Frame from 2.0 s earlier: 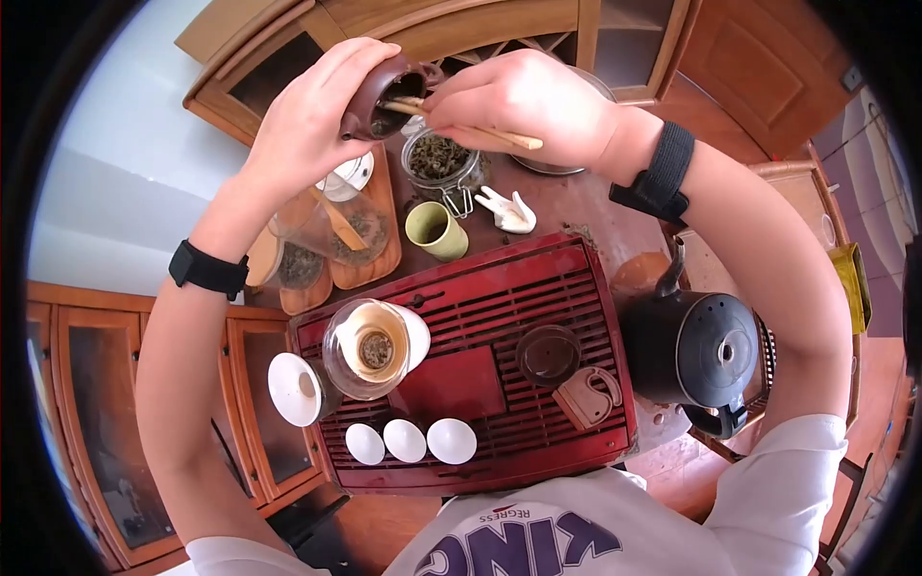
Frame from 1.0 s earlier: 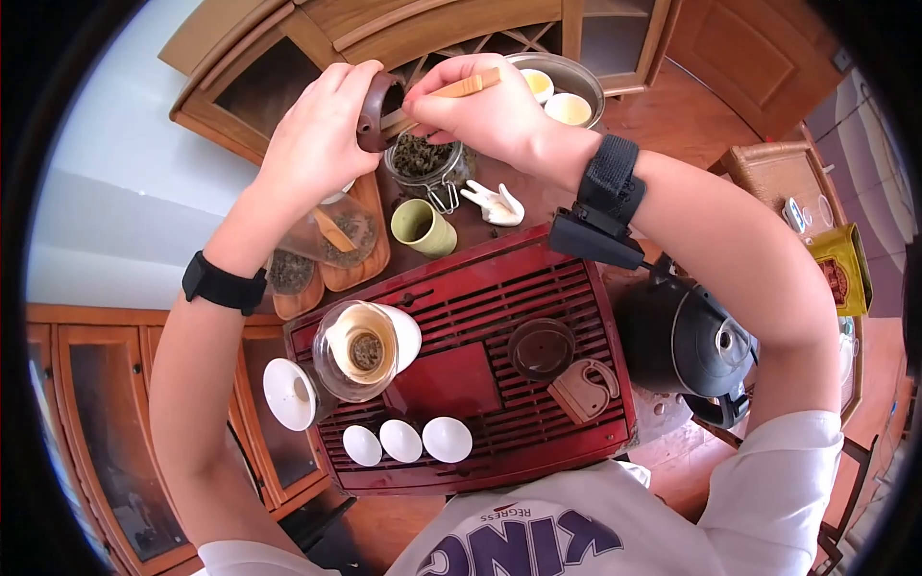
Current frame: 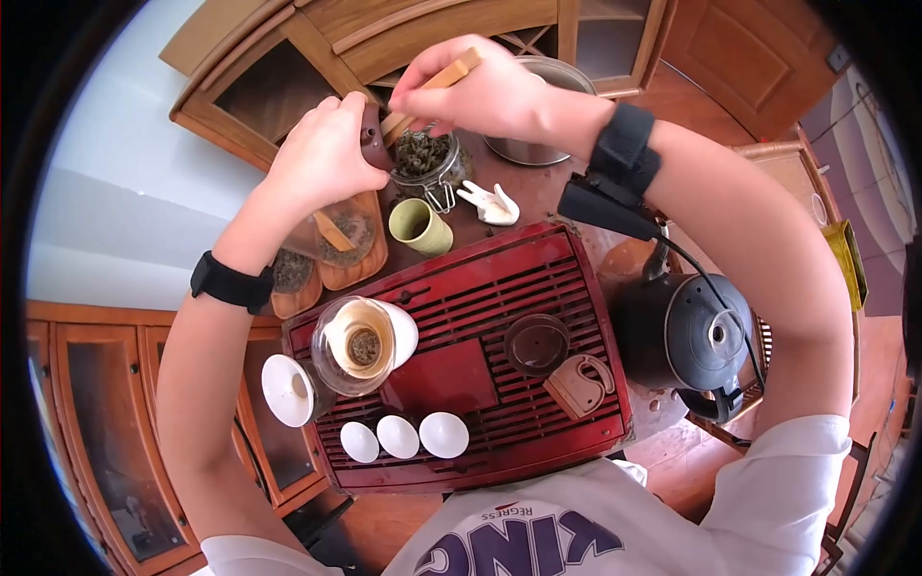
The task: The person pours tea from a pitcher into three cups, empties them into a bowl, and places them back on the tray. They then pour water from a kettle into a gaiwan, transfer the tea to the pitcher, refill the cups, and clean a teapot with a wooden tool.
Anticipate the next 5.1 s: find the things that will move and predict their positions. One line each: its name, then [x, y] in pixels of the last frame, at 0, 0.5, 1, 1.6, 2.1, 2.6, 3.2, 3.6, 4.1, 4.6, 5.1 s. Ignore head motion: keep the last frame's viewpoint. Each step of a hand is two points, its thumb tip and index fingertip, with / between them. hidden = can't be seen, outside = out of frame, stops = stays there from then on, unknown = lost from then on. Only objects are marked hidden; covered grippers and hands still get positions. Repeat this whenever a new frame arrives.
brown clay teapot: [369, 137] [380, 127] [372, 126] [374, 125] [325, 118] [288, 220] [264, 324] [270, 355] [283, 352] [299, 364] [318, 358]
bamboo tea tongs: [431, 92] [438, 87] [437, 87] [451, 109] [487, 9] [384, 199] [408, 492] [393, 501] [387, 489] [412, 488] [416, 492]
left hand: [372, 171]/[360, 111] [388, 159]/[366, 110] [384, 162]/[358, 111] [380, 157]/[357, 100] [341, 164]/[312, 79] [344, 282]/[253, 147] [339, 375]/[197, 251] [347, 396]/[200, 290] [353, 396]/[219, 298] [361, 400]/[236, 309] [373, 400]/[261, 295]
right hand: [400, 101]/[403, 106] [415, 94]/[418, 91] [419, 103]/[420, 95] [432, 110]/[436, 104] [435, 9]/[454, 23] [357, 239]/[341, 192] [385, 489]/[372, 480] [391, 507]/[401, 509] [408, 502]/[401, 507] [424, 493]/[416, 489] [422, 495]/[397, 491]

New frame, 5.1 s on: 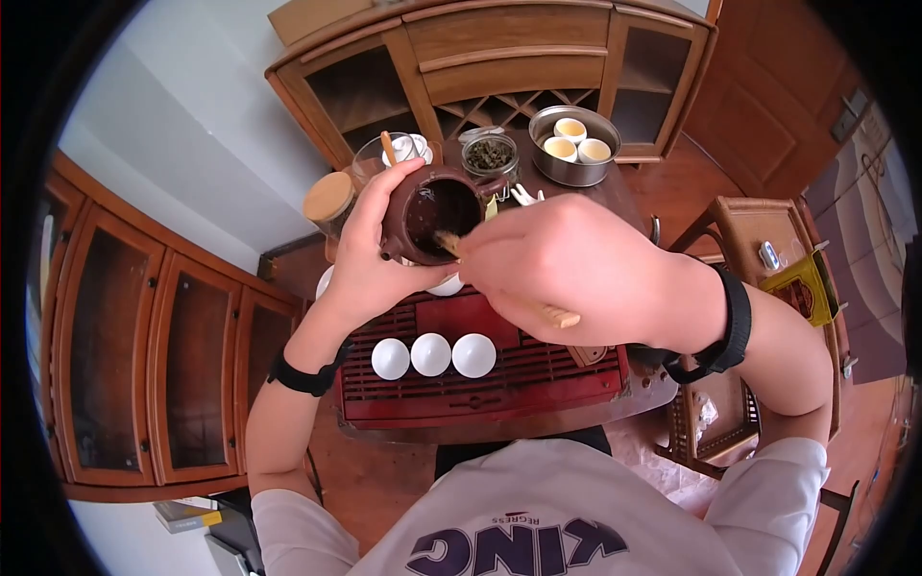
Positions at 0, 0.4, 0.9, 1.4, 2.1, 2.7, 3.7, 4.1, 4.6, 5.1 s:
brown clay teapot: [435, 215] [437, 217] [432, 213] [430, 219] [428, 234] [415, 226] [399, 231] [410, 143] [460, 87] [472, 106]
bamboo tea tongs: [504, 278] [512, 280] [484, 311] [491, 281] [509, 275] [485, 305] [474, 295] [507, 142] [520, 95] [526, 116]
left hand: [455, 264]/[421, 159] [457, 264]/[429, 164] [453, 258]/[417, 164] [454, 261]/[416, 166] [448, 269]/[416, 181] [436, 264]/[386, 182] [429, 264]/[368, 197] [426, 175]/[398, 97] [454, 110]/[465, 54] [449, 120]/[487, 83]
right hand: [505, 287]/[493, 272] [503, 274]/[474, 262] [505, 330]/[493, 304] [502, 309]/[489, 271] [497, 280]/[506, 268] [489, 310]/[493, 299] [484, 303]/[477, 287] [494, 118]/[480, 126] [508, 83]/[508, 88] [515, 102]/[515, 109]

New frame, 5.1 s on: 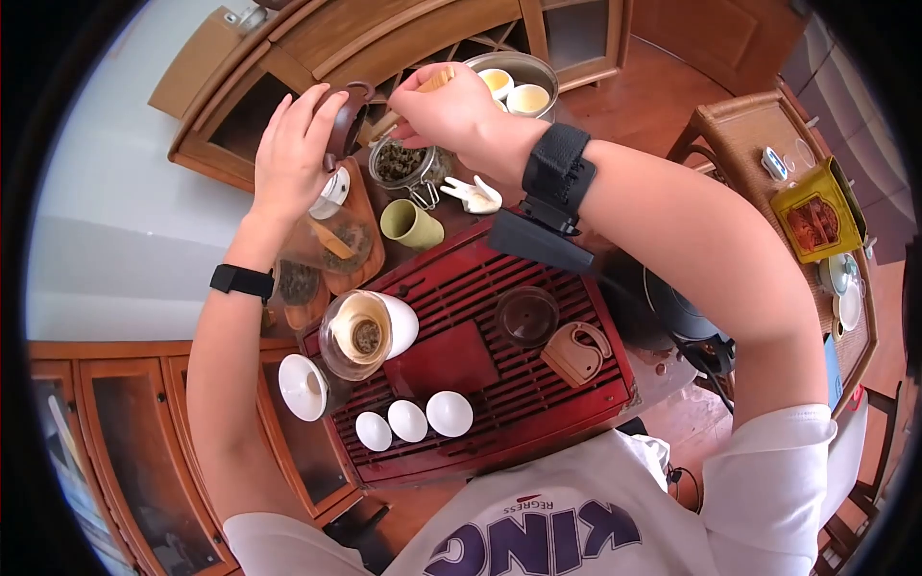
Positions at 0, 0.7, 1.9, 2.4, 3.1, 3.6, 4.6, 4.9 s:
brown clay teapot: [341, 122] [341, 124] [356, 124] [356, 126] [358, 128] [329, 128] [283, 477] [294, 487]
bamboo tea tongs: [408, 105] [388, 113] [402, 112] [393, 120] [405, 114] [417, 101] [368, 72] [375, 99]
left hand: [328, 147]/[341, 90] [335, 153]/[336, 87] [347, 152]/[357, 88] [347, 151]/[354, 88] [357, 155]/[348, 90] [350, 149]/[308, 108] [284, 505]/[264, 476] [293, 515]/[280, 485]
right hand: [385, 96]/[391, 103] [360, 106]/[358, 113] [381, 108]/[380, 114] [379, 122]/[383, 124] [380, 130]/[385, 129] [393, 112]/[394, 110] [371, 84]/[391, 74] [386, 101]/[393, 96]

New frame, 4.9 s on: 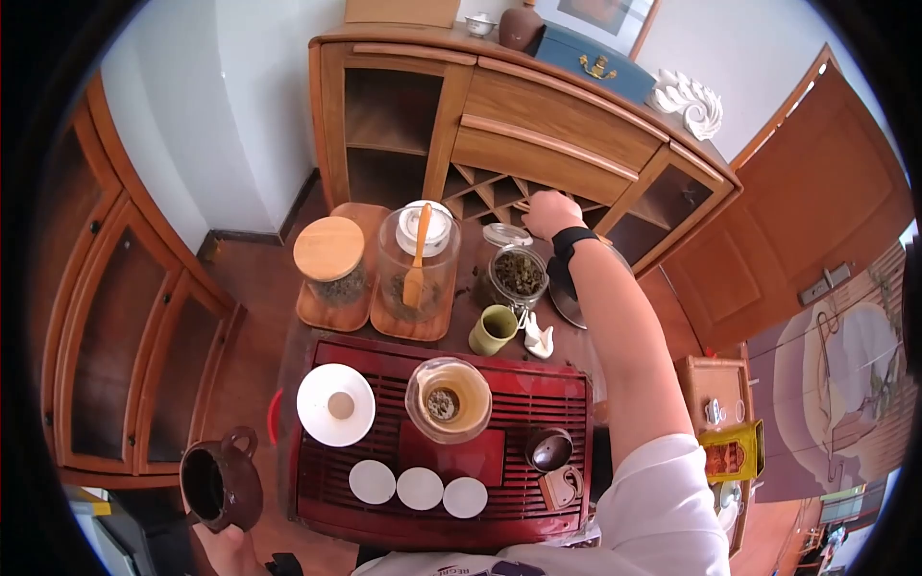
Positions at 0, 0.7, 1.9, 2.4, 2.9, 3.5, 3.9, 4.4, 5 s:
brown clay teapot: [222, 482] [246, 481] [255, 489] [254, 516] [257, 549] [278, 564] [342, 571] outside outside
bamboo tea tongs: [524, 207] [514, 220] [537, 199] [597, 249] [588, 277] [599, 289] outside [578, 574] [503, 564]
hinged glass jar lid: [506, 235] [504, 236] [514, 213] [522, 239] [515, 259] [516, 262] [528, 270] stops
left hand: [221, 520]/[192, 462] [251, 513]/[224, 467] [275, 536]/[230, 478] outside/[239, 511] outside/[229, 518] outside/[240, 518] outside/[301, 520] outside/[376, 563] outside/[352, 575]
right hand: [533, 218]/[535, 217] [521, 233]/[526, 238] [528, 222]/[539, 218] [545, 254]/[549, 240] [551, 280]/[534, 251] [554, 287]/[539, 252] [704, 563]/[691, 536] [616, 554]/[602, 558] [508, 555]/[512, 554]

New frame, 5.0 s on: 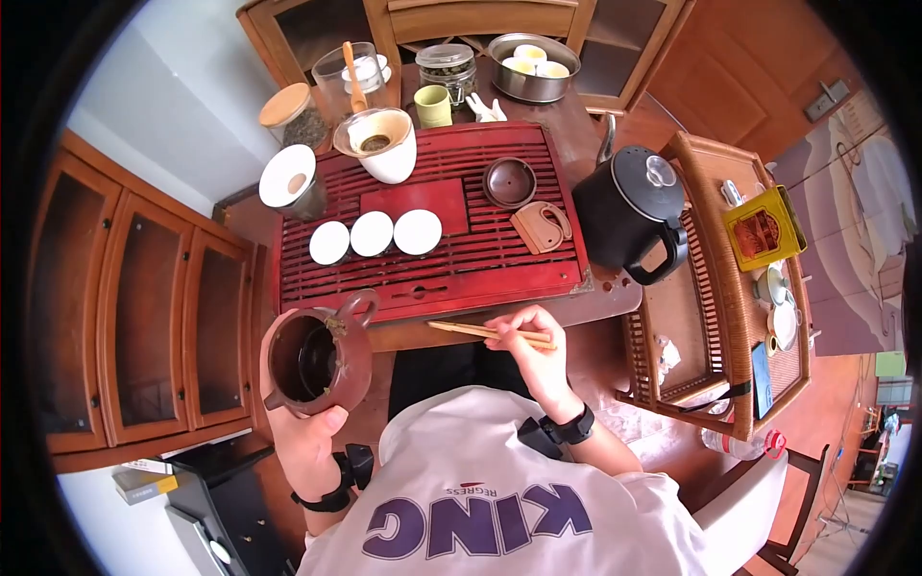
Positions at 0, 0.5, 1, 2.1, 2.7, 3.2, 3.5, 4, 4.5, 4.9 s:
brown clay teapot: [318, 359] [300, 365] [303, 356] [310, 345] [353, 336] [477, 288] [494, 272] [495, 267] stops
bamboo tea tongs: [493, 334] [479, 330] [503, 315] [468, 327] [474, 323] [449, 326] stops
brown clay teapot lid: [509, 181] [509, 181] [509, 181] [509, 181] [509, 181] [509, 181] [509, 181] [507, 184] [508, 153] [544, 209]
left hand: [340, 411]/[287, 319] [322, 411]/[272, 329] [319, 400]/[277, 320] [334, 384]/[283, 304] [381, 378]/[322, 291] [505, 340]/[462, 242] [524, 314]/[481, 236] [521, 305]/[477, 230] stops
right hand: [501, 325]/[507, 326] [478, 332]/[493, 319] [519, 321]/[525, 312] [492, 342]/[482, 330] [450, 355]/[435, 341] [524, 166]/[536, 137] [489, 142]/[518, 164] [486, 167]/[518, 170] [510, 120]/[511, 146] [576, 182]/[531, 187]

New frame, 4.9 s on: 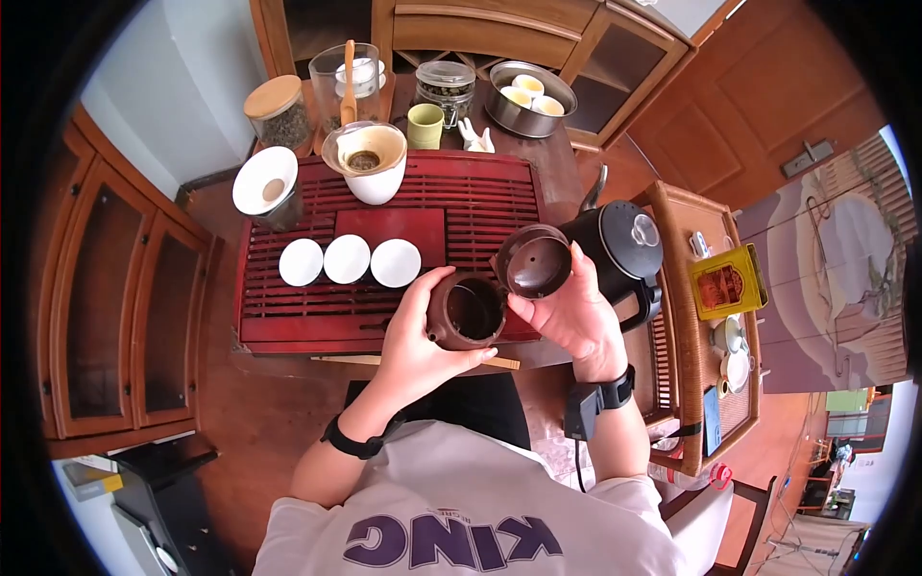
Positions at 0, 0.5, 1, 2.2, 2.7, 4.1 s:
brown clay teapot lid: [536, 262] [483, 308] [480, 312] [530, 296] [493, 311] [468, 316]
right hand: [570, 237]/[521, 234] [472, 348]/[499, 307] [472, 349]/[492, 316] [545, 300]/[544, 289] [495, 321]/[506, 304] [456, 362]/[474, 258]

